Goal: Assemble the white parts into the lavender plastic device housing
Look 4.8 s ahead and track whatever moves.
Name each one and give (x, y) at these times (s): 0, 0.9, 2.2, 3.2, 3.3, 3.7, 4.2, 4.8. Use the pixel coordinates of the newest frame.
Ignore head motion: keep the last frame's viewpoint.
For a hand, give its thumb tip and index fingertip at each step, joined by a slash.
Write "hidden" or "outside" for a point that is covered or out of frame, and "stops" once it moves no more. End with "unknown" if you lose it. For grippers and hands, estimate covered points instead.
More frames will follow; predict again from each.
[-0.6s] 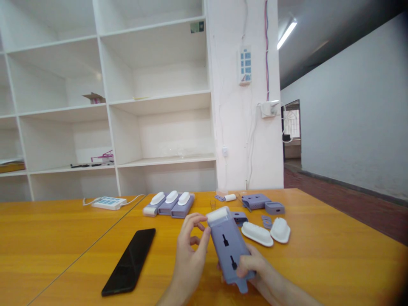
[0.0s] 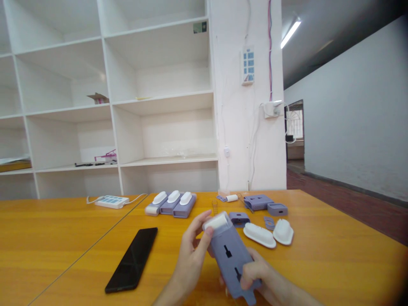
lavender device housing with white roller: (231, 257) (229, 268) (230, 270) (233, 263) (231, 248) (232, 241) stops
clear plastic cap: (215, 223) (209, 230) (208, 232) (195, 225) (194, 225) (203, 241) (208, 239) (206, 236)
left hand: (211, 226)/(211, 215) (214, 224)/(214, 220) (214, 226)/(214, 221) (194, 210)/(201, 217) (194, 209)/(202, 215) (207, 222)/(210, 225) (209, 228)/(208, 220) (206, 227)/(207, 217)
right hand: (245, 285)/(221, 263) (230, 279)/(212, 271) (232, 285)/(215, 275) (231, 273)/(224, 270) (232, 270)/(225, 252) (232, 258)/(235, 220) (235, 258)/(232, 222) (235, 257)/(233, 221)

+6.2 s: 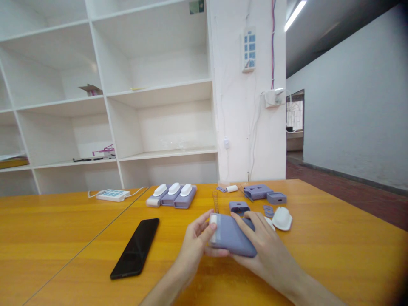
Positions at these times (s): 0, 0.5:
lavender device housing with white roller: (235, 235) (237, 245)
clear plastic cap: (215, 231) (219, 210)
left hand: (218, 222)/(214, 212) (210, 211)/(215, 207)
right hand: (237, 249)/(231, 217) (238, 222)/(223, 250)

